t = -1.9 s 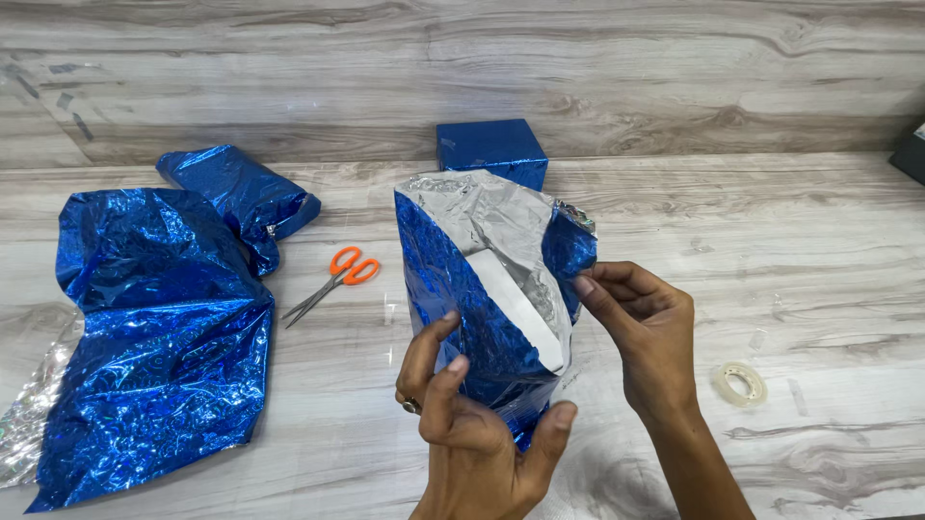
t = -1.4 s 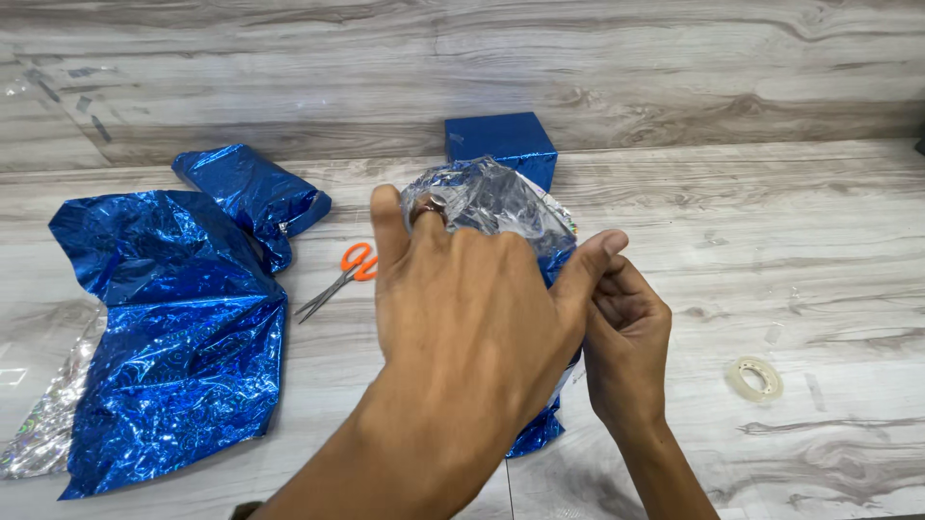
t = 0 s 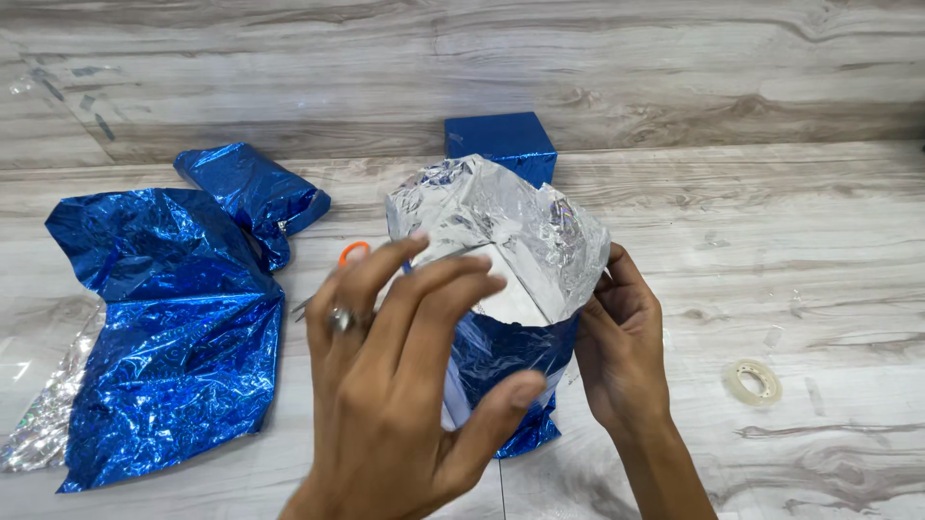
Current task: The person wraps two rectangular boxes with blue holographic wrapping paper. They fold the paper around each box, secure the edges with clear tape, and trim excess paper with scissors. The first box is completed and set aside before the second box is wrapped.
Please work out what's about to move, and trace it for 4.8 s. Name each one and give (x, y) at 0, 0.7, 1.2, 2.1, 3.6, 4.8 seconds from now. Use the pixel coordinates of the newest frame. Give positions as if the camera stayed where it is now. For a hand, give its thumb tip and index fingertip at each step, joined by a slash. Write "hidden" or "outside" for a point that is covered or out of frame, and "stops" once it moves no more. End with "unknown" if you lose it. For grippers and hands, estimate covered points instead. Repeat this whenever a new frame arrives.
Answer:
box partly wrapped in blue holographic paper: (506, 311) (495, 336) (483, 347) (466, 352) (483, 343) (428, 325)
left hand: (523, 374)/(477, 298) (498, 259)/(520, 243) (427, 270)/(453, 280) (384, 315)/(409, 341) (410, 354)/(387, 259) (469, 375)/(456, 341)
right hand: (571, 291)/(577, 248) (617, 309)/(620, 266) (465, 415)/(569, 290) (465, 447)/(504, 259) (522, 326)/(464, 310) (444, 330)/(414, 265)

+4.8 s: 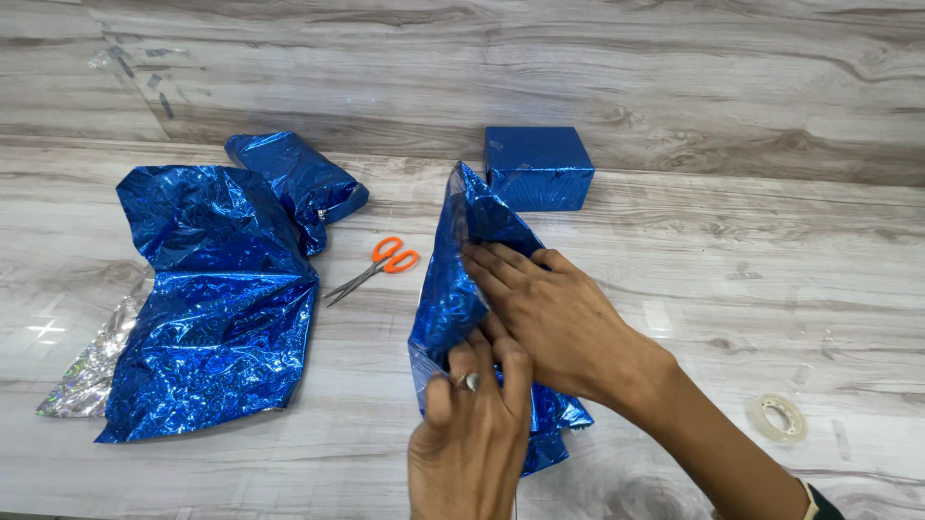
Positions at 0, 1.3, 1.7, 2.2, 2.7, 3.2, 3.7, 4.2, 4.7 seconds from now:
box partly wrapped in blue holographic paper: (470, 318) (447, 287) (440, 305) (447, 302) (448, 332) (459, 329) (460, 333) (459, 338) (444, 346)
left hand: (504, 370)/(494, 336) (443, 401)/(418, 371) (374, 244)/(346, 195) (431, 268)/(388, 197) (422, 348)/(437, 312) (439, 354)/(452, 321) (470, 373)/(453, 309) (466, 367)/(477, 330) (393, 320)/(359, 310)
right hand: (485, 324)/(461, 261) (416, 395)/(400, 312) (392, 428)/(393, 309) (398, 422)/(396, 314) (414, 412)/(443, 363) (435, 389)/(444, 363) (445, 367)/(454, 314) (563, 289)/(595, 257) (458, 367)/(454, 318)

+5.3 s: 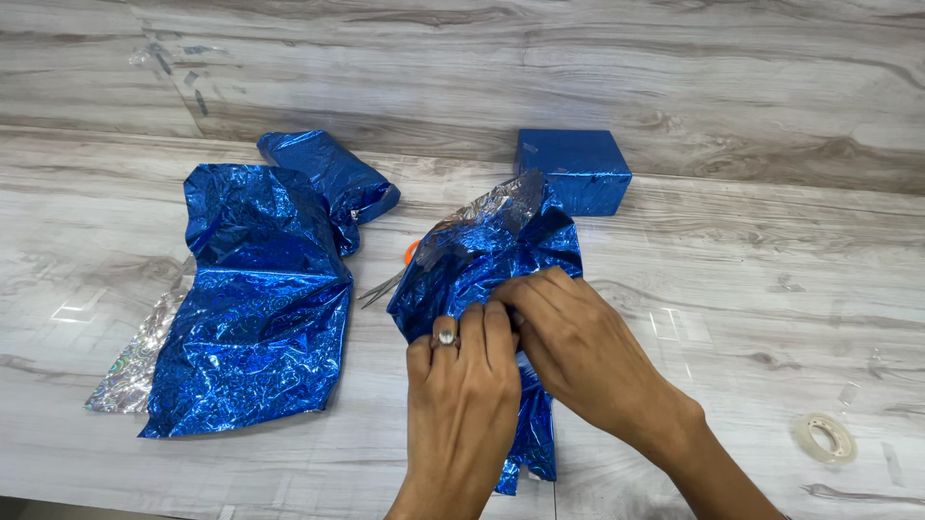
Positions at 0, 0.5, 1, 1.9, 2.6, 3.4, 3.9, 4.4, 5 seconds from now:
box partly wrapped in blue holographic paper: (491, 296) (511, 314) (497, 315) (500, 329) (509, 332) (499, 342) (498, 337) (491, 334) (482, 338)
left hand: (500, 343)/(489, 306) (502, 339)/(486, 298) (514, 353)/(482, 321) (497, 360)/(512, 310) (489, 352)/(542, 301) (510, 365)/(545, 315) (512, 371)/(565, 315) (429, 313)/(297, 265) (418, 284)/(331, 249)
right hand: (523, 323)/(502, 300) (455, 250)/(438, 205) (509, 328)/(492, 312) (517, 363)/(511, 374) (585, 253)/(582, 236) (545, 278)/(551, 273) (599, 240)/(583, 237) (587, 330)/(563, 326) (548, 328)/(529, 312)

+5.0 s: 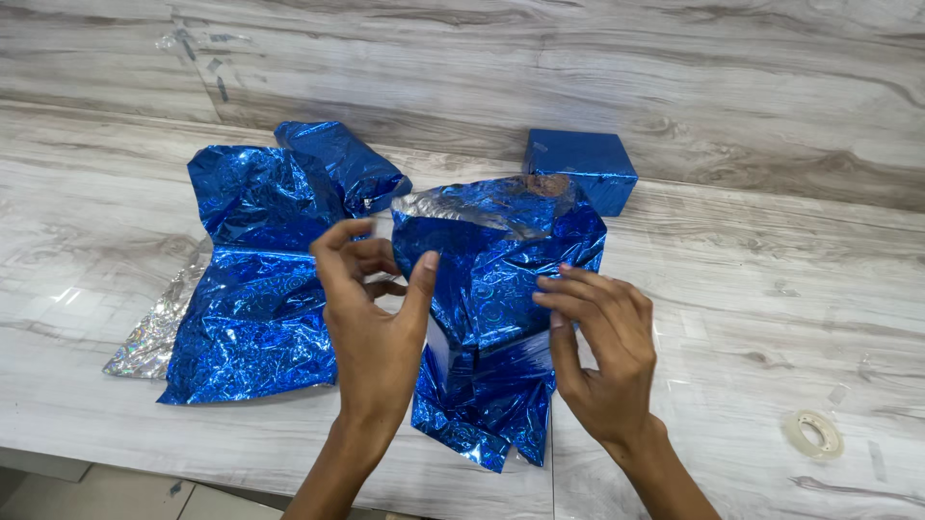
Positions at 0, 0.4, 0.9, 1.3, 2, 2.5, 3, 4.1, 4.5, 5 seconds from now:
box partly wrapped in blue holographic paper: (494, 311) (485, 313) (492, 308) (527, 309) (552, 312) (557, 338) (554, 326) (574, 312) stops
left hand: (437, 254)/(356, 215) (388, 284)/(330, 236) (514, 368)/(398, 267) (567, 381)/(427, 327) (552, 302)/(443, 236) (612, 288)/(560, 257) (627, 229)/(655, 157) (608, 272)/(577, 261) (572, 417)/(578, 417) (592, 366)/(582, 324)
right hand: (558, 308)/(540, 289) (493, 305)/(481, 245) (588, 398)/(490, 241) (713, 333)/(642, 206) (611, 256)/(610, 266) (619, 242)/(615, 263) (630, 257)/(616, 258) (635, 269)/(627, 281) (642, 303)/(656, 273) (646, 293)/(633, 290)

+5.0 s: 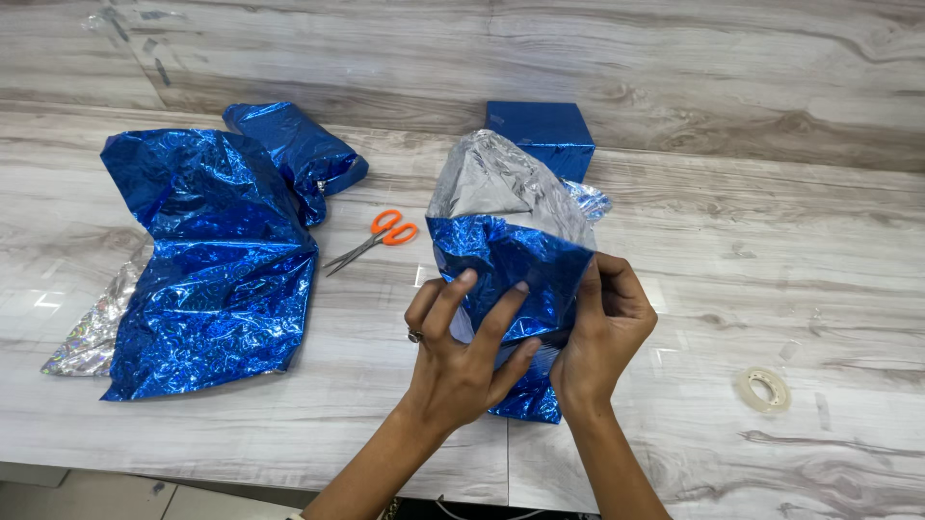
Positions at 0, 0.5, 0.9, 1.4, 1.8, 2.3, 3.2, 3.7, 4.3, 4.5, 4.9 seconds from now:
box partly wrapped in blue holographic paper: (513, 282) (527, 279) (521, 291) (509, 298) (511, 299) (506, 296) (512, 287) (511, 277) (505, 262) (504, 272) (504, 286)
left hand: (537, 339)/(522, 297) (531, 296)/(509, 257) (524, 243)/(479, 211) (506, 245)/(499, 208) (486, 242)/(520, 220) (518, 222)/(495, 215) (509, 283)/(509, 265) (535, 271)/(500, 282) (519, 268)/(492, 271) (504, 261)/(472, 251) (494, 277)/(477, 278)
right hand: (587, 262)/(575, 260) (562, 263)/(577, 247) (546, 256)/(580, 229) (550, 266)/(546, 246) (543, 261)/(524, 228) (518, 267)/(568, 187) (559, 246)/(548, 223) (499, 190)/(495, 191) (476, 173)/(471, 159) (507, 205)/(503, 192) (530, 292)/(522, 285)

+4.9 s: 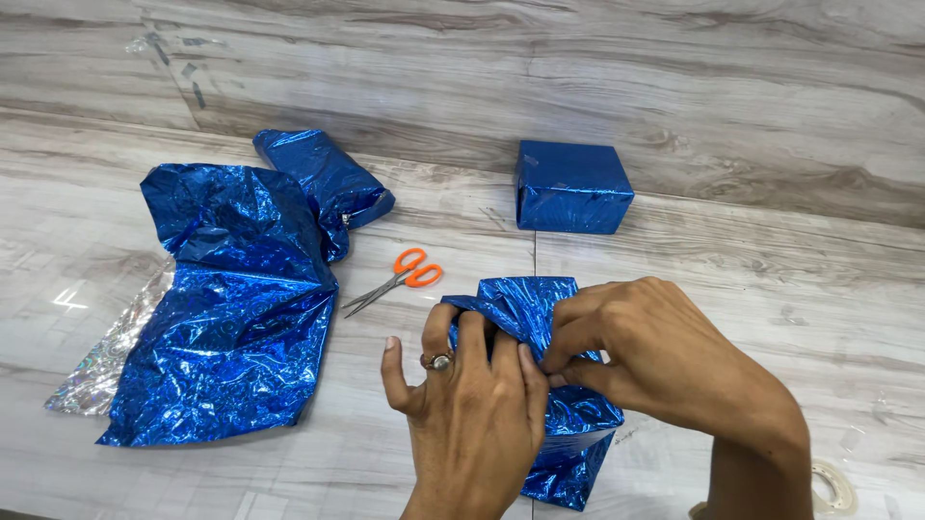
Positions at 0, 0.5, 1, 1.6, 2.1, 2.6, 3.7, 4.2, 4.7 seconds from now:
box partly wrapped in blue holographic paper: (538, 368) (531, 389) (539, 391) (534, 393) (527, 399) (525, 406) (521, 418) (517, 422) (513, 424)
left hand: (527, 358)/(508, 354) (490, 335)/(453, 307) (541, 340)/(491, 266) (532, 399)/(567, 398) (606, 457)/(546, 396) (550, 457)/(523, 355) (509, 456)/(518, 387) (497, 414)/(495, 353) (476, 402)/(497, 379)
right hand: (567, 379)/(558, 369) (555, 466)/(551, 400) (497, 448)/(518, 419) (501, 464)/(515, 425) (598, 423)/(608, 363) (565, 416)/(561, 414) (548, 407)/(553, 419) (562, 415)/(566, 408) (546, 448)/(547, 444)

